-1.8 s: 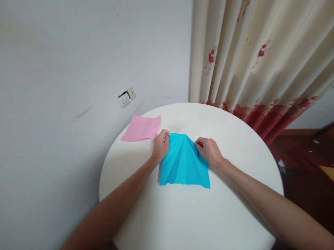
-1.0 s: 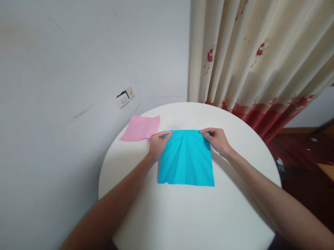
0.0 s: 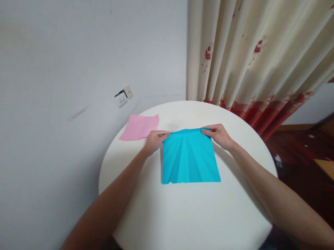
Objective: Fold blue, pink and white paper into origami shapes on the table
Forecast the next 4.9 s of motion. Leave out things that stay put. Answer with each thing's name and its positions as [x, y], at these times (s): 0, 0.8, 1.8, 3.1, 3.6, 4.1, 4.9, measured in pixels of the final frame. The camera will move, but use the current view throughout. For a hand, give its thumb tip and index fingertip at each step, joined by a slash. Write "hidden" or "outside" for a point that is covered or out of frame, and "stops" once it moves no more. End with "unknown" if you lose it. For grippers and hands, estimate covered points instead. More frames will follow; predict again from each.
blue paper sheet: [189, 155] [187, 169] [188, 157] [184, 152] [129, 110] [139, 126] [136, 125]
left hand: [172, 135]/[173, 134] [181, 144]/[183, 144] [174, 135]/[174, 134] [171, 133]/[170, 138] [116, 90]/[116, 100] [154, 134]/[155, 134] [160, 128]/[156, 120]
right hand: [201, 132]/[199, 132] [194, 143]/[190, 142] [200, 135]/[197, 134] [202, 129]/[204, 136] [201, 128]/[203, 136] [201, 128]/[203, 137] [199, 133]/[196, 131]

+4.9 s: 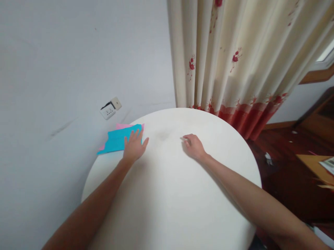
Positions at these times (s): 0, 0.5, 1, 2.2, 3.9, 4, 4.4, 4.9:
blue paper sheet: [122, 139] [122, 140] [122, 140] [135, 128] [169, 167] [171, 167] stops
left hand: [148, 139]/[143, 131] [170, 152]/[170, 143] [167, 152]/[168, 144] [130, 134]/[132, 136] unknown
right hand: [186, 141]/[183, 139] [178, 148]/[179, 139] [180, 148]/[180, 139] [181, 147]/[180, 140] [168, 160]/[156, 147] [166, 162]/[157, 147] [175, 153]/[174, 144] [173, 156]/[172, 145]

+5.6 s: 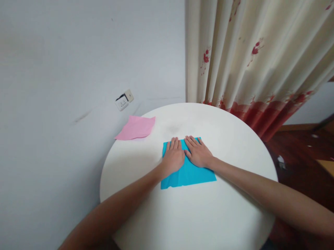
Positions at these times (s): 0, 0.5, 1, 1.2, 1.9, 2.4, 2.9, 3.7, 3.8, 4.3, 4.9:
blue paper sheet: [185, 162] [186, 161] [185, 161] [185, 161] [189, 158] [191, 154] [192, 155] [184, 159] [184, 160] [185, 159] [183, 157]
left hand: [183, 151]/[180, 141] [187, 151]/[185, 140] [184, 150]/[183, 139] [180, 148]/[179, 138] [187, 157]/[187, 144] [187, 152]/[186, 140] [183, 150]/[182, 141] [181, 149]/[184, 140] [182, 149]/[184, 140] [188, 159]/[185, 143] [185, 152]/[185, 145]
right hand: [185, 151]/[185, 139] [187, 147]/[187, 137] [185, 150]/[184, 139] [186, 149]/[186, 139] [204, 132]/[204, 130] [203, 144]/[209, 147] [203, 127]/[197, 134] [185, 153]/[179, 155] [187, 152]/[181, 149] [190, 152]/[185, 143] [188, 157]/[188, 144]

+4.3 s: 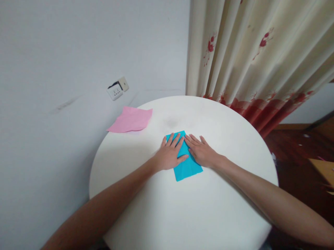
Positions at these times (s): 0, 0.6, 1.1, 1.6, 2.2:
left hand: [187, 156]/[183, 138] [183, 148]/[184, 140] stops
right hand: [189, 149]/[183, 139] [187, 153]/[187, 140] [188, 144]/[186, 134] [186, 145]/[187, 133] [195, 205]/[188, 179]

